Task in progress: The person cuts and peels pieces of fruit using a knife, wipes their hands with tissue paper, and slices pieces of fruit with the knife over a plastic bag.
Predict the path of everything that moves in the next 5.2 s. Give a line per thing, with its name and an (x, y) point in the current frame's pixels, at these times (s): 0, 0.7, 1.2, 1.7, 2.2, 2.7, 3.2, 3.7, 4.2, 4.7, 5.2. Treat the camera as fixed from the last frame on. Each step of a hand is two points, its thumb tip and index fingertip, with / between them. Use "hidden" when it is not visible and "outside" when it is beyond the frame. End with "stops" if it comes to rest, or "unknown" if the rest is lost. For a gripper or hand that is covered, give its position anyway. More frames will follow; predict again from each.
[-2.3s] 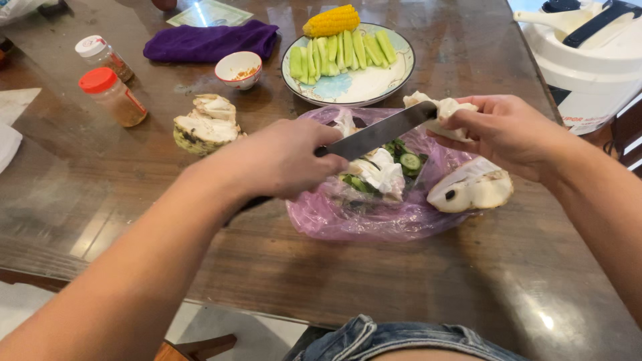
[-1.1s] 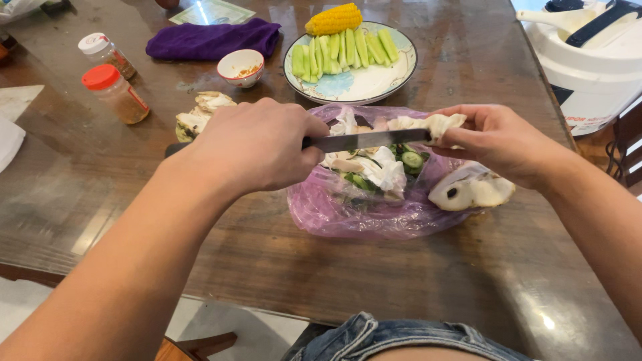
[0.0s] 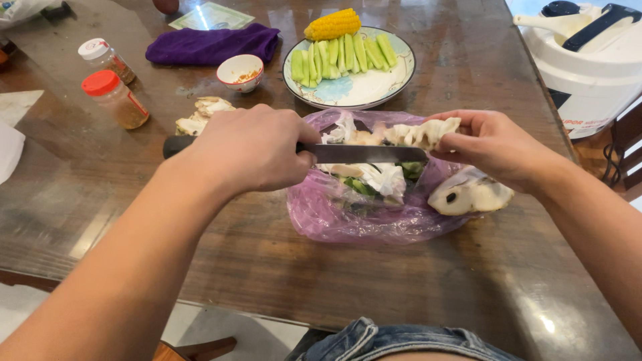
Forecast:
black-handled kitchen knife: (319, 153) (391, 134) (389, 149) (411, 138) (403, 139) (381, 151) (366, 162) (375, 151) (357, 159) (336, 143) (316, 133)
peeled white custard apple wedge: (423, 133) (422, 124) (419, 131) (421, 136) (424, 135) (438, 131) (444, 122) (440, 120) (437, 126) (429, 129) (426, 133)
left hand: (301, 164)/(314, 151) (383, 162)/(389, 125) (376, 176)/(384, 147) (399, 159)/(407, 114) (403, 156)/(401, 131) (385, 163)/(388, 129) (367, 176)/(380, 145) (352, 173)/(377, 138) (357, 174)/(367, 143) (322, 155)/(341, 132) (295, 145)/(316, 121)
right hand: (438, 140)/(425, 129) (449, 116)/(430, 128) (446, 116)/(427, 129) (443, 121)/(422, 133) (447, 125)/(433, 133) (452, 124)/(446, 135) (459, 118)/(448, 121) (455, 110)/(442, 117) (451, 118)/(441, 119) (444, 127)/(431, 119) (436, 133)/(423, 122)

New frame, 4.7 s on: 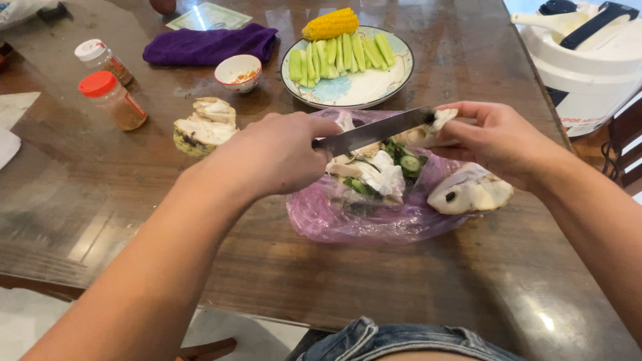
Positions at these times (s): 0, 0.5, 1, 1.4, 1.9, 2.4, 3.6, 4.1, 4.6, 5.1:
black-handled kitchen knife: (333, 145) (313, 135) (312, 133) (312, 133) (350, 140) (393, 162) (422, 133) (422, 137) (401, 143) (386, 157)
peeled white custard apple wedge: (426, 130) (424, 134) (422, 135) (425, 130) (420, 122) (420, 123) (410, 122) (416, 121) (419, 122) (430, 112)
left hand: (319, 158)/(338, 134) (293, 148)/(313, 124) (285, 147)/(312, 121) (295, 151)/(307, 124) (358, 151)/(358, 125) (401, 174)/(406, 147) (416, 160)/(419, 114) (413, 164)/(416, 116) (404, 158)/(404, 114) (382, 172)/(396, 127)
right hand: (442, 128)/(429, 120) (434, 134)/(420, 123) (429, 137)/(420, 126) (443, 121)/(429, 120) (446, 114)/(431, 120) (451, 117)/(431, 127) (440, 116)/(427, 127) (439, 123)/(427, 127) (443, 118)/(428, 124) (453, 113)/(439, 116)

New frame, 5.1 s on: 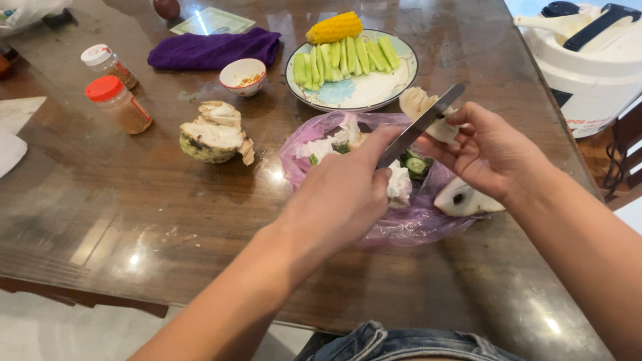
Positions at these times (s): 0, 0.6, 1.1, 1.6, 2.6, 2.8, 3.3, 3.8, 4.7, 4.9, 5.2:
black-handled kitchen knife: (387, 158) (363, 165) (375, 163) (361, 161) (369, 157) (352, 161) (349, 160) (357, 188) (363, 203) (362, 196) (362, 204)
peeled white custard apple wedge: (429, 113) (444, 109) (443, 112) (441, 113) (439, 103) (442, 102) (437, 108) (432, 110) (431, 118) stops
left hand: (384, 173)/(396, 129) (357, 176)/(376, 136) (369, 172)/(381, 131) (359, 168)/(384, 131) (354, 180)/(382, 146) (343, 176)/(372, 144) (348, 181)/(358, 154) (354, 208)/(361, 172) (358, 232)/(360, 193) (360, 228)/(359, 185) (358, 234)/(357, 193)
right hand: (452, 114)/(439, 117) (464, 112)/(453, 113) (461, 118)/(453, 116) (462, 120)/(453, 120) (458, 109)/(444, 108) (475, 90)/(448, 103) (455, 108)/(440, 114) (451, 113)/(432, 114) (448, 117)/(432, 121) (452, 115)/(440, 123) (445, 118)/(435, 121)

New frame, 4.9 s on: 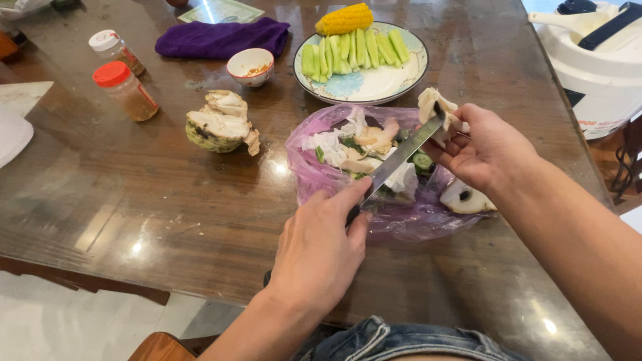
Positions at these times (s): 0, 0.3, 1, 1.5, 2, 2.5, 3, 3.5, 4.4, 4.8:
black-handled kitchen knife: (369, 187) (369, 195) (343, 179) (368, 166) (374, 174) (379, 162) (388, 158) (398, 151) (382, 163) (368, 178)
peeled white custard apple wedge: (440, 111) (438, 113) (440, 112) (445, 111) (451, 112) (451, 111) (454, 108) (450, 107) (451, 109) (461, 109)
left hand: (366, 218)/(367, 176) (364, 224)/(364, 184) (350, 190)/(348, 187) (377, 172)/(374, 174) (381, 184)/(379, 173) (383, 173)/(382, 175) (397, 165)/(390, 166) (406, 162)/(404, 135) (395, 163)/(391, 132) (373, 187)/(373, 171)
right hand: (462, 110)/(449, 118) (455, 113)/(444, 116) (447, 110)/(440, 113) (453, 104)/(443, 109) (452, 105)/(446, 110) (451, 102)/(451, 105) (447, 99)/(450, 102) (455, 100)/(452, 100) (451, 99)/(452, 104) (460, 100)/(457, 103)

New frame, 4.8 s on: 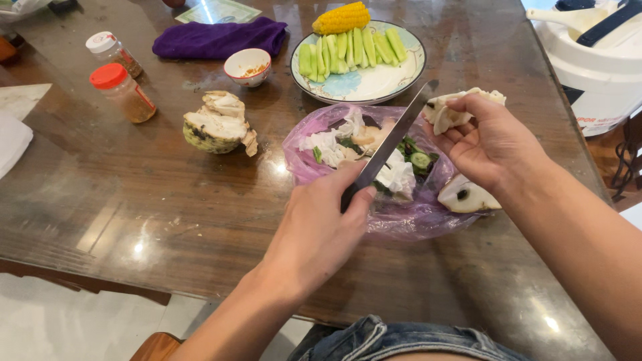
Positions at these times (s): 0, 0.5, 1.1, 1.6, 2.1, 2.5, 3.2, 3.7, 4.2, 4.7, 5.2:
black-handled kitchen knife: (363, 180) (349, 188) (347, 185) (340, 183) (315, 168) (311, 178) (338, 146) (361, 151) (363, 148) (371, 153) (364, 167)
peeled white custard apple wedge: (456, 108) (462, 105) (461, 107) (460, 107) (453, 110) (442, 120) (430, 115) (426, 119) (425, 117) (429, 114) (418, 125)
left hand: (368, 189)/(368, 173) (354, 197)/(360, 178) (351, 198)/(359, 165) (346, 195)/(353, 165) (315, 185)/(322, 170) (305, 193)/(319, 174) (345, 156)/(348, 142) (371, 163)/(370, 129) (372, 160)/(376, 136) (378, 164)/(382, 138) (372, 175)/(378, 169)
right hand: (455, 99)/(452, 103) (458, 97)/(458, 101) (458, 99)/(458, 101) (455, 101)/(456, 102) (444, 116)/(442, 114) (441, 125)/(430, 121) (434, 105)/(421, 116) (442, 107)/(406, 120) (444, 105)/(413, 114) (455, 101)/(424, 106) (435, 115)/(423, 116)

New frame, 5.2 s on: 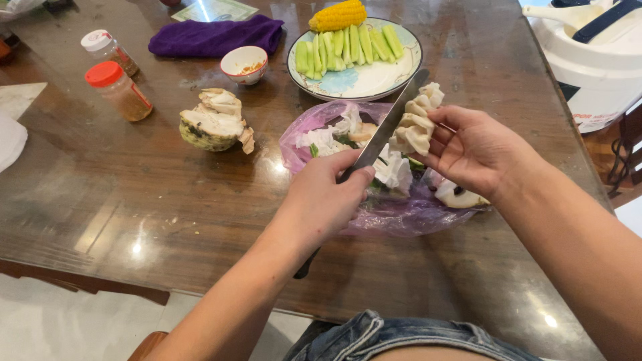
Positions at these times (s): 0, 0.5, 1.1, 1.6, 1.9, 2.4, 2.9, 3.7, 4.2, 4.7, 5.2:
black-handled kitchen knife: (363, 163) (359, 147) (395, 127) (374, 116) (333, 132) (361, 146) (372, 161) (368, 172) (368, 172) hidden hidden
peeled white custard apple wedge: (417, 121) (429, 115) (422, 120) (413, 124) (418, 98) (458, 100) (458, 105) (397, 107) (290, 125) (191, 143) (159, 145)
white tissue paper roll: (9, 139) (9, 139) (9, 139) (9, 139) (9, 139) (9, 139) (9, 139) (9, 139) (9, 139) (9, 139) outside
left hand: (371, 171)/(377, 166) (368, 157)/(369, 132) (407, 133)/(384, 107) (401, 108)/(368, 96) (360, 123)/(351, 124) (372, 163)/(348, 131) (372, 159)/(362, 136) (330, 142)/(330, 123) (238, 126)/(242, 117) (137, 169)/(99, 142) (110, 169)/(106, 157)
right hand: (434, 111)/(422, 112) (446, 108)/(427, 108) (431, 112)/(415, 119) (425, 114)/(412, 121) (439, 91)/(427, 92) (482, 91)/(471, 94) (480, 99)/(468, 101) (417, 99)/(410, 101) (309, 109)/(300, 108) (202, 130)/(200, 131) (168, 131)/(167, 134)

